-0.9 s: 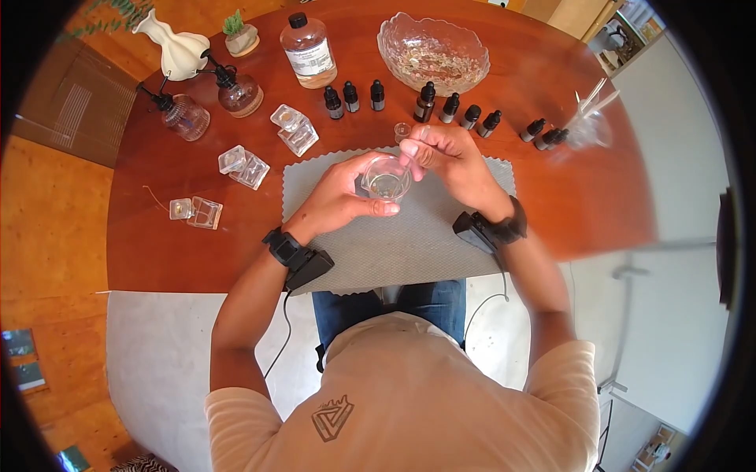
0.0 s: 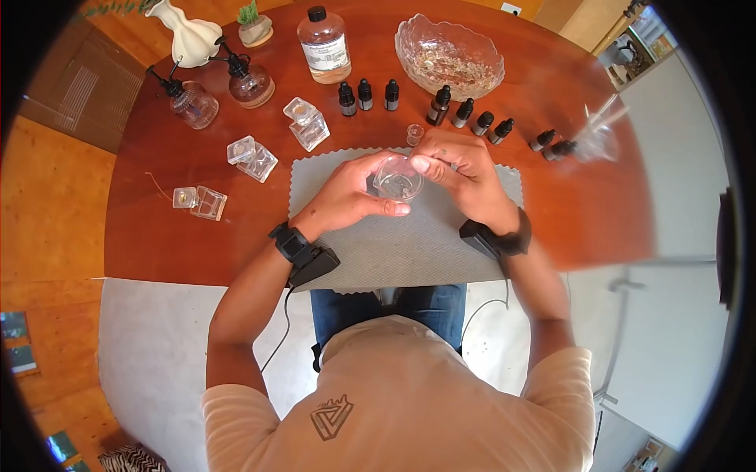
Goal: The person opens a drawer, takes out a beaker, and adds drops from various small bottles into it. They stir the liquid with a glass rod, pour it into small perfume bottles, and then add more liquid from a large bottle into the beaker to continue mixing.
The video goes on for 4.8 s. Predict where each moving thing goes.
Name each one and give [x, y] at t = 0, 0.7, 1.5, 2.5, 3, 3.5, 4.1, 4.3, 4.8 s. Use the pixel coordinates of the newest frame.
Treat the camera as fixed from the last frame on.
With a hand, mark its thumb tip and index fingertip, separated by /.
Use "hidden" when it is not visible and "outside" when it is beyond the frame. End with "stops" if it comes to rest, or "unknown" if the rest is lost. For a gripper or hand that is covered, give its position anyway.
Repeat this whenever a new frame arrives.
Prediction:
right hand: [415, 166]/[418, 170] [419, 152]/[418, 161] [384, 406]/[381, 368] [481, 128]/[481, 138] [402, 142]/[406, 151] [411, 156]/[414, 159] [418, 165]/[419, 166] [419, 162]/[420, 164] [410, 167]/[414, 167]

